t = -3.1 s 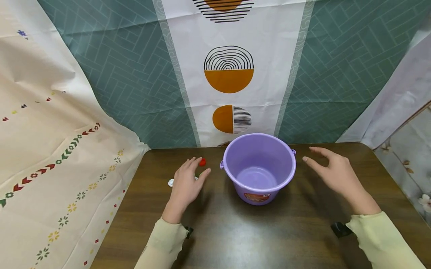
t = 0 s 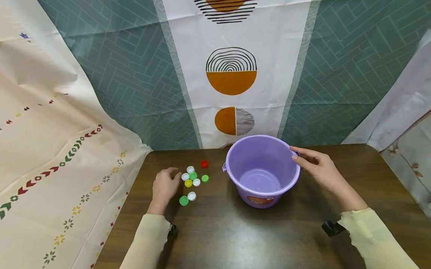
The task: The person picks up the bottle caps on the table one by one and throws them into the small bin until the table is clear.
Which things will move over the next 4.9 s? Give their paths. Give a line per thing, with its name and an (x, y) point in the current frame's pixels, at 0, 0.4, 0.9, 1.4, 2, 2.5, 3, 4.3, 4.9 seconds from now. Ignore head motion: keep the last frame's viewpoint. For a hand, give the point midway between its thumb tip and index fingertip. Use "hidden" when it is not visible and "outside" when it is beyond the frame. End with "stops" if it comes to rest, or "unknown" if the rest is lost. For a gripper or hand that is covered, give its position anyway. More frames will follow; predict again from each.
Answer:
white bottle cap: (174, 185) (174, 185) (174, 185) (174, 184) (171, 171) (179, 159) (198, 146) (246, 144) (256, 150)
left hand: (176, 171) (170, 180) (173, 185) (172, 186) (170, 172) (180, 160) (198, 147) (248, 146) (257, 152)

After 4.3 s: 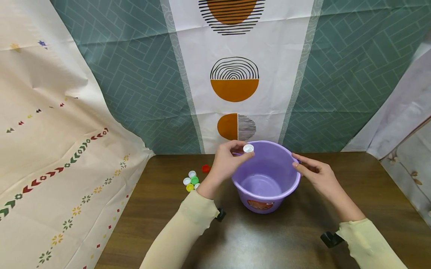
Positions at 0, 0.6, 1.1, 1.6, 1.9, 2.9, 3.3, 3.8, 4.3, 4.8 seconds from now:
white bottle cap: (249, 149) (258, 154) (256, 190) hidden hidden hidden hidden hidden hidden hidden
left hand: (250, 151) (259, 156) (257, 153) (240, 147) (225, 147) (183, 177) (184, 193) (185, 204) stops

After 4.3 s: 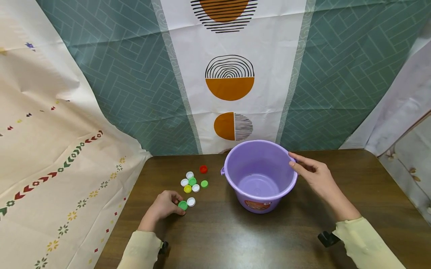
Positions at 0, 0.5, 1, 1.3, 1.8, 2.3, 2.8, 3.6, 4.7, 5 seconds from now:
green bottle cap: (182, 205) (182, 203) (178, 192) (178, 185) (180, 173) (187, 161) (196, 157) (210, 150) (241, 149) (247, 151)
left hand: (182, 208) (181, 207) (176, 194) (176, 187) (178, 174) (186, 163) (195, 159) (210, 153) (240, 152) (247, 154)

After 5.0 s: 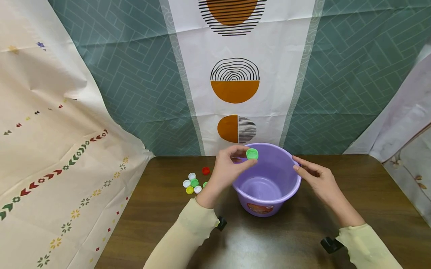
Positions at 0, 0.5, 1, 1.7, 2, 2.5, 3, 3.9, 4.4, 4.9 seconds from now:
green bottle cap: (252, 154) (258, 155) (252, 195) stops
left hand: (251, 157) (257, 158) (257, 157) (251, 153) (241, 151) (223, 154) (205, 163) (193, 192) (195, 202) (193, 207)

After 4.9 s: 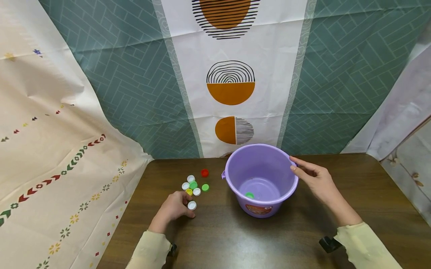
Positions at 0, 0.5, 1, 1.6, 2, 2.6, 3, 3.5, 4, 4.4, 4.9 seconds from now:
white bottle cap: (192, 205) (192, 206) (192, 202) (193, 190) (192, 181) (195, 170) (197, 163) (205, 157) (220, 153) (229, 154) (240, 156)
left hand: (192, 209) (191, 210) (190, 206) (192, 192) (191, 184) (194, 172) (196, 166) (204, 160) (219, 155) (229, 157) (239, 158)

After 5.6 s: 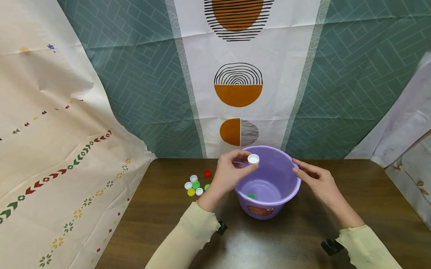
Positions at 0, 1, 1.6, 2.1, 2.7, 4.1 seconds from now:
white bottle cap: (253, 158) (254, 158) (263, 197) stops
left hand: (252, 162) (254, 161) (252, 157) (235, 153) (198, 164) (187, 195)

